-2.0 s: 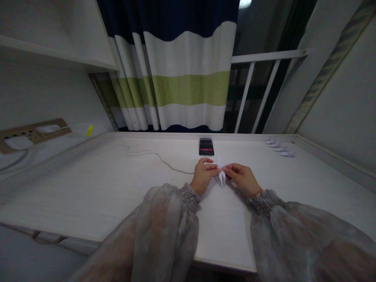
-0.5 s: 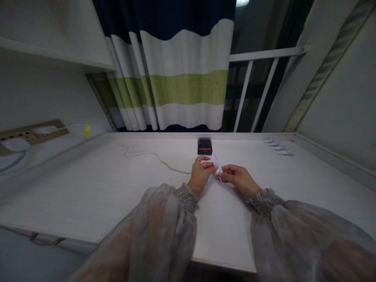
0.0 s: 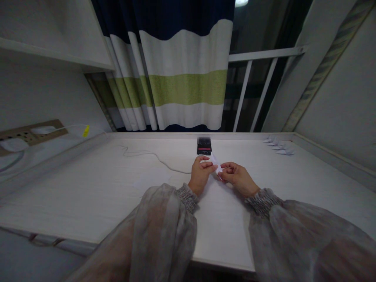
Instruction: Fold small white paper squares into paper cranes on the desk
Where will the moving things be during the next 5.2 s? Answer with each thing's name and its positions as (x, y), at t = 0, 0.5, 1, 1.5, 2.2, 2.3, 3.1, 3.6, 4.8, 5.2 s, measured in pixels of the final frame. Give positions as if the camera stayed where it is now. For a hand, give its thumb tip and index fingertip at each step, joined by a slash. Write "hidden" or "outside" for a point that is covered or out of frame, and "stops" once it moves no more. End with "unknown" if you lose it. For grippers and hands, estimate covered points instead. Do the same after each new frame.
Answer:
left hand: (219, 166)/(208, 159) (221, 167)/(209, 160) (222, 169)/(211, 161) (224, 171)/(218, 165) (223, 171)/(221, 166) (223, 170)/(220, 166) stops
right hand: (217, 174)/(221, 168) (216, 173)/(221, 173) (220, 170)/(223, 165) (222, 169)/(225, 166) stops

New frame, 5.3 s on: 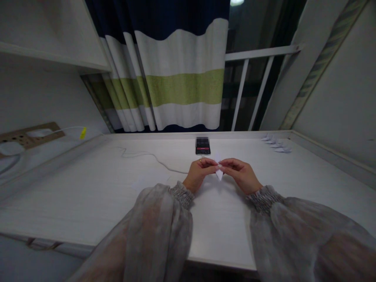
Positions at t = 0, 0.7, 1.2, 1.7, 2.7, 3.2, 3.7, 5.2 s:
partly folded white paper crane: (220, 170) (220, 168) (219, 169) (215, 166) (212, 167) (211, 166) (211, 166) (219, 175)
left hand: (220, 168)/(216, 164) (221, 171)/(214, 163) (222, 172)/(213, 163) (218, 167)/(208, 158) (214, 167)/(204, 162) (213, 165)/(202, 160) (213, 164)/(202, 159) (215, 177)/(217, 175)
right hand: (221, 168)/(220, 165) (221, 169)/(224, 161) (221, 169)/(228, 160) (215, 172)/(220, 166) (211, 177)/(218, 182) (210, 177)/(213, 180) (212, 175)/(214, 180) (225, 178)/(219, 177)

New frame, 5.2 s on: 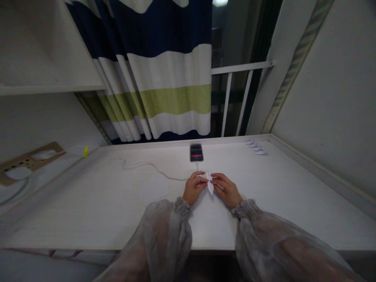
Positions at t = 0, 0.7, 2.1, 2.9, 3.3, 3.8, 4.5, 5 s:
partly folded white paper crane: (210, 183) (211, 179) (212, 176) (213, 175) (213, 176) (214, 177) (210, 180) (210, 182)
left hand: (207, 184)/(209, 183) (209, 182)/(209, 181) (211, 179)/(210, 179) (212, 178)/(208, 177) (212, 179)/(208, 178) (212, 179)/(206, 174) (211, 178)/(202, 172) (212, 179)/(203, 171)
right hand: (214, 185)/(209, 184) (215, 182)/(211, 181) (212, 181)/(213, 180) (212, 179)/(214, 180) (212, 179)/(218, 179) (213, 180)/(221, 176) (210, 184)/(214, 178) (211, 185)/(217, 177)

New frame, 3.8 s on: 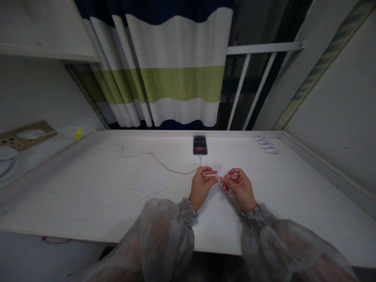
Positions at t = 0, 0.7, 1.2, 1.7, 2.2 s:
partly folded white paper crane: (221, 175) (216, 178) (217, 180) (216, 181) (213, 179)
left hand: (219, 178)/(211, 171) (218, 176)/(207, 168) (220, 177)/(208, 167) (220, 177)/(207, 167) (216, 175)/(204, 167)
right hand: (221, 179)/(230, 174) (217, 183)/(221, 176) (217, 183)/(224, 175) (216, 185)/(223, 176) (215, 182)/(220, 176)

